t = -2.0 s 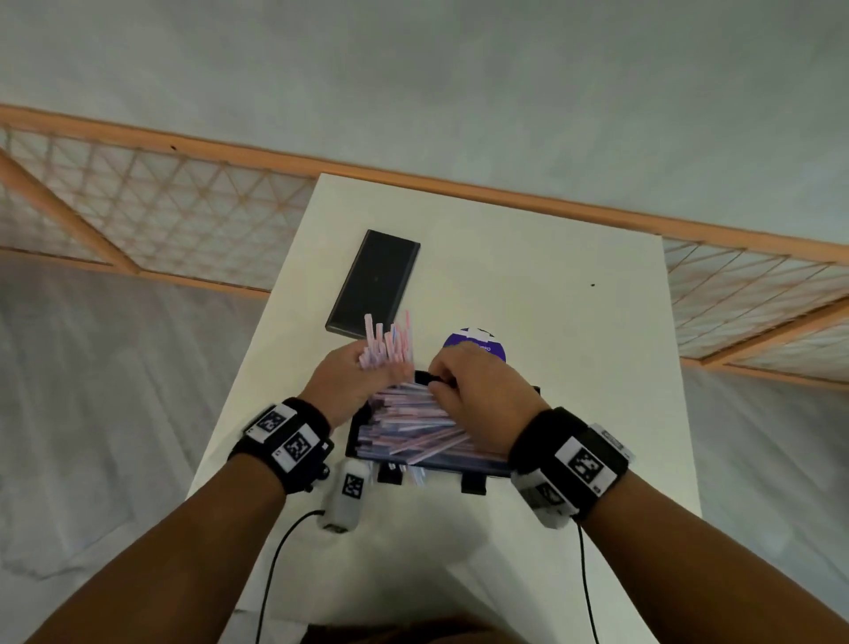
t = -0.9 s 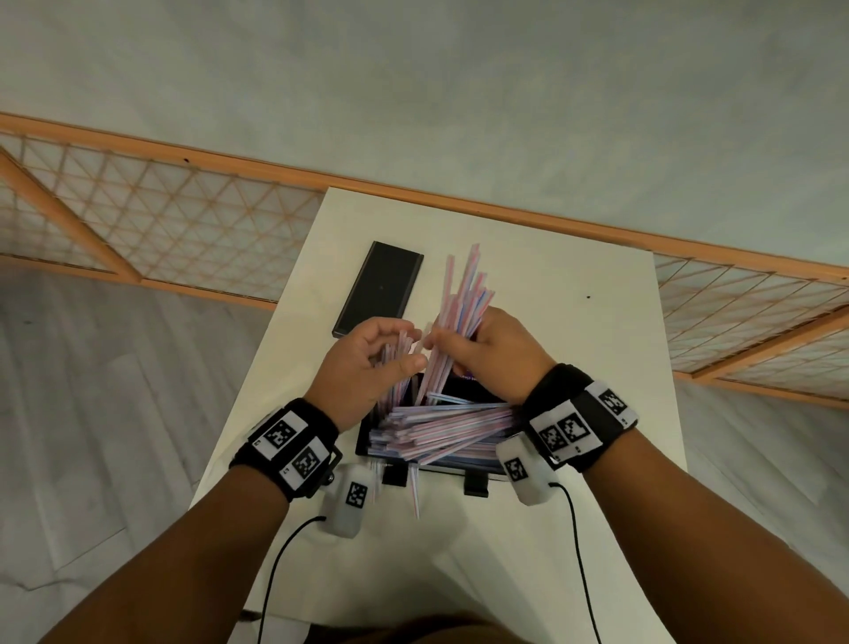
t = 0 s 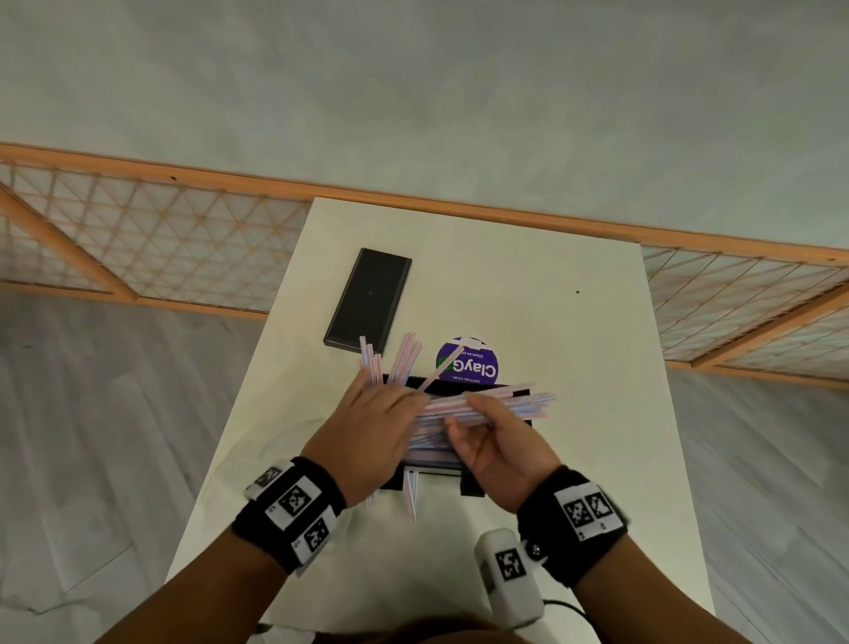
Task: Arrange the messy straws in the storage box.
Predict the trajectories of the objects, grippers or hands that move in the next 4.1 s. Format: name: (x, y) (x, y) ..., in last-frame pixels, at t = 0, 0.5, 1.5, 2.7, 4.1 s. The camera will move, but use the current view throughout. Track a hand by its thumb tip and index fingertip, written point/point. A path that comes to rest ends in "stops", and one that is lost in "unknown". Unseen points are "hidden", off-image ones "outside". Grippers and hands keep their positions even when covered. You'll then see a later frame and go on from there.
pink and blue straws: (458, 412) (451, 418) (432, 426) (441, 433) (424, 429)
left hand: (412, 427)/(426, 398) (397, 422)/(420, 395) (406, 439)/(426, 398) (442, 461)/(417, 413) (378, 302)/(392, 308)
right hand: (461, 396)/(455, 398) (487, 430)/(473, 438) (461, 430)/(449, 409) (438, 441)/(442, 404) (432, 364)/(422, 341)

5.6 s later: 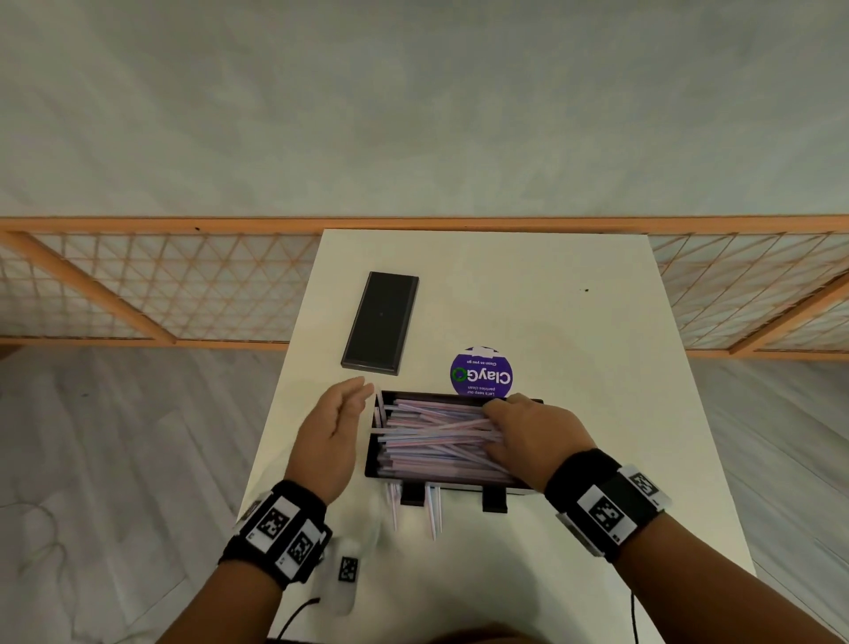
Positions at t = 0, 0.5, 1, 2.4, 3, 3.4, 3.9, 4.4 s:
pink and blue straws: (440, 440) (446, 441) (444, 444) (461, 443) (471, 442) (465, 444) (460, 450) (460, 450)
left hand: (359, 396)/(367, 379) (389, 395)/(385, 383) (363, 374)/(362, 380) (400, 419)/(400, 419) (412, 418)/(420, 420) (384, 417)/(398, 418) (385, 488)/(373, 509) (395, 573)/(417, 555)
right hand: (488, 438)/(490, 419) (500, 438)/(494, 436) (497, 437)/(495, 435) (518, 448)/(508, 431) (440, 550)/(474, 532) (443, 547)/(444, 514) (436, 584)/(440, 563) (444, 570)/(431, 534)

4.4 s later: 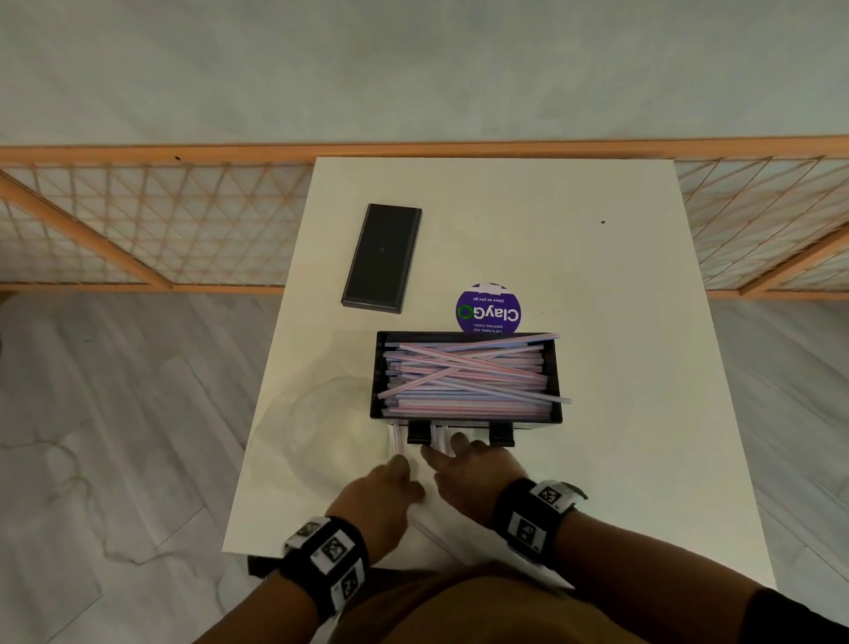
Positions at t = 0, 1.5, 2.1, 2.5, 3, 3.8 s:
pink and blue straws: (467, 378) (467, 378) (457, 399) (466, 378) (475, 382) (462, 377)
black storage box: (466, 380) (466, 380) (472, 397) (466, 379) stops
left hand: (402, 501)/(423, 485) (401, 460)/(400, 463) (390, 466)/(393, 460) (390, 507)/(396, 499) (409, 428)/(401, 438) (455, 403)/(431, 351)
right hand: (450, 499)/(437, 466) (541, 510)/(519, 523) (481, 438)/(475, 410) (482, 421)/(467, 420) (547, 356)/(547, 358) (469, 411)/(476, 358)

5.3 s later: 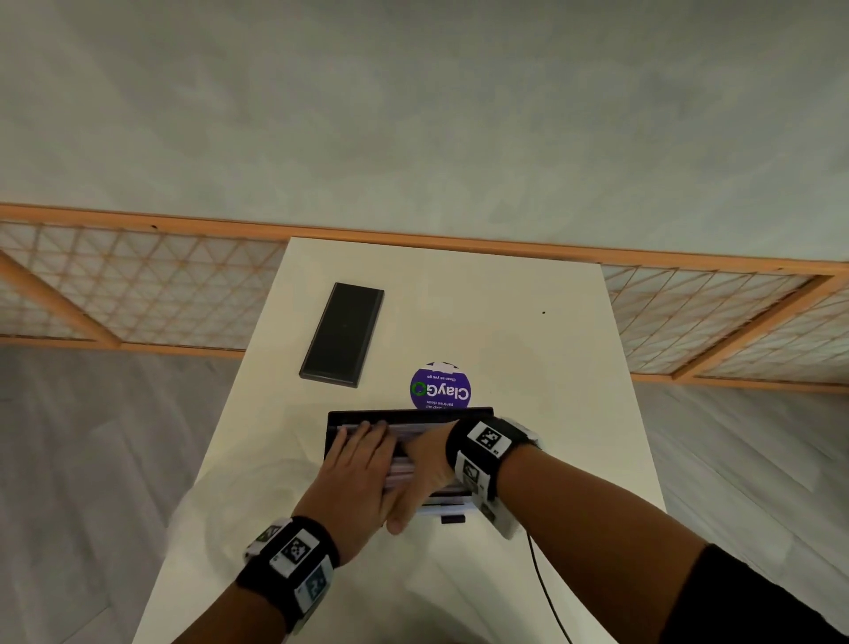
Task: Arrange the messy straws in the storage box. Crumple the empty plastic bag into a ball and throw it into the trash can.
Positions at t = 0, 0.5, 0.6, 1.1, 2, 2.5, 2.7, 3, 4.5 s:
left hand: (399, 486)/(389, 450) (414, 486)/(387, 436) (417, 488)/(388, 429) (415, 479)/(390, 423) (391, 470)/(388, 433) (417, 487)/(403, 468) (410, 476)/(413, 460) (396, 482)/(395, 471) (359, 509)/(357, 518)
right hand: (389, 531)/(391, 470) (408, 483)/(412, 447) (420, 467)/(425, 436) (433, 457)/(429, 438) (451, 461)/(453, 458) (476, 457)/(470, 454) (473, 466)/(466, 464) (463, 522)/(469, 541) (466, 507)/(467, 507)

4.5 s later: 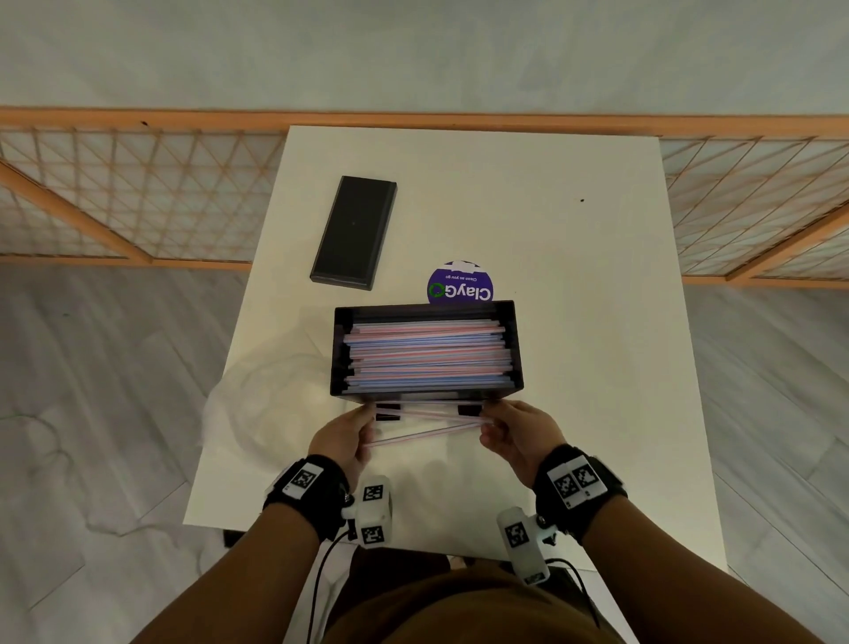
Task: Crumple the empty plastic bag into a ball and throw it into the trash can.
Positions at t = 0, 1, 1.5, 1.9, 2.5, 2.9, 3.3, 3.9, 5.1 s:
pink and blue straws: (427, 355) (427, 355) (427, 355) (434, 353) (420, 353) (423, 339) (424, 350) (420, 342) (445, 354)
left hand: (376, 407)/(375, 415) (373, 430)/(371, 430) (354, 353)/(344, 333) (403, 358)/(392, 318) (409, 362)/(398, 334) (409, 364)/(399, 333) (403, 354)/(388, 310) (414, 356)/(406, 324) (411, 352)/(384, 341)
right hand: (483, 406)/(485, 406) (493, 431)/(491, 434) (519, 313)/(518, 315) (485, 310)/(483, 303) (426, 362)/(434, 337) (404, 384)/(431, 385) (448, 353)/(454, 345) (424, 370)/(432, 336) (519, 407)/(511, 385)

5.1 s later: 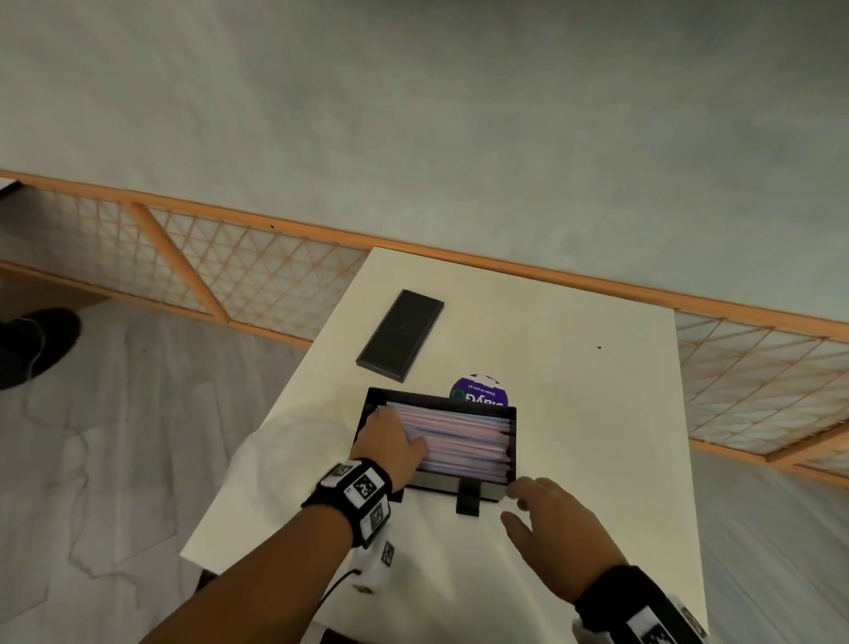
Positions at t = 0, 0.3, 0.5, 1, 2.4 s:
pink and blue straws: (448, 441) (449, 444) (439, 441) (389, 430) (389, 430)
black storage box: (436, 445) (438, 446) (432, 444) (403, 435) (403, 435)
clear plastic bag: (285, 465) (285, 465) (285, 465) (285, 465) (358, 458)
left hand: (422, 437)/(402, 423) (418, 432)/(403, 416) (432, 439)/(427, 431) (357, 411)/(359, 388) (326, 473)/(335, 427)
right hand: (503, 505)/(500, 485) (511, 543)/(510, 518) (500, 553)/(502, 529) (437, 575)/(446, 550) (306, 415)/(312, 412)

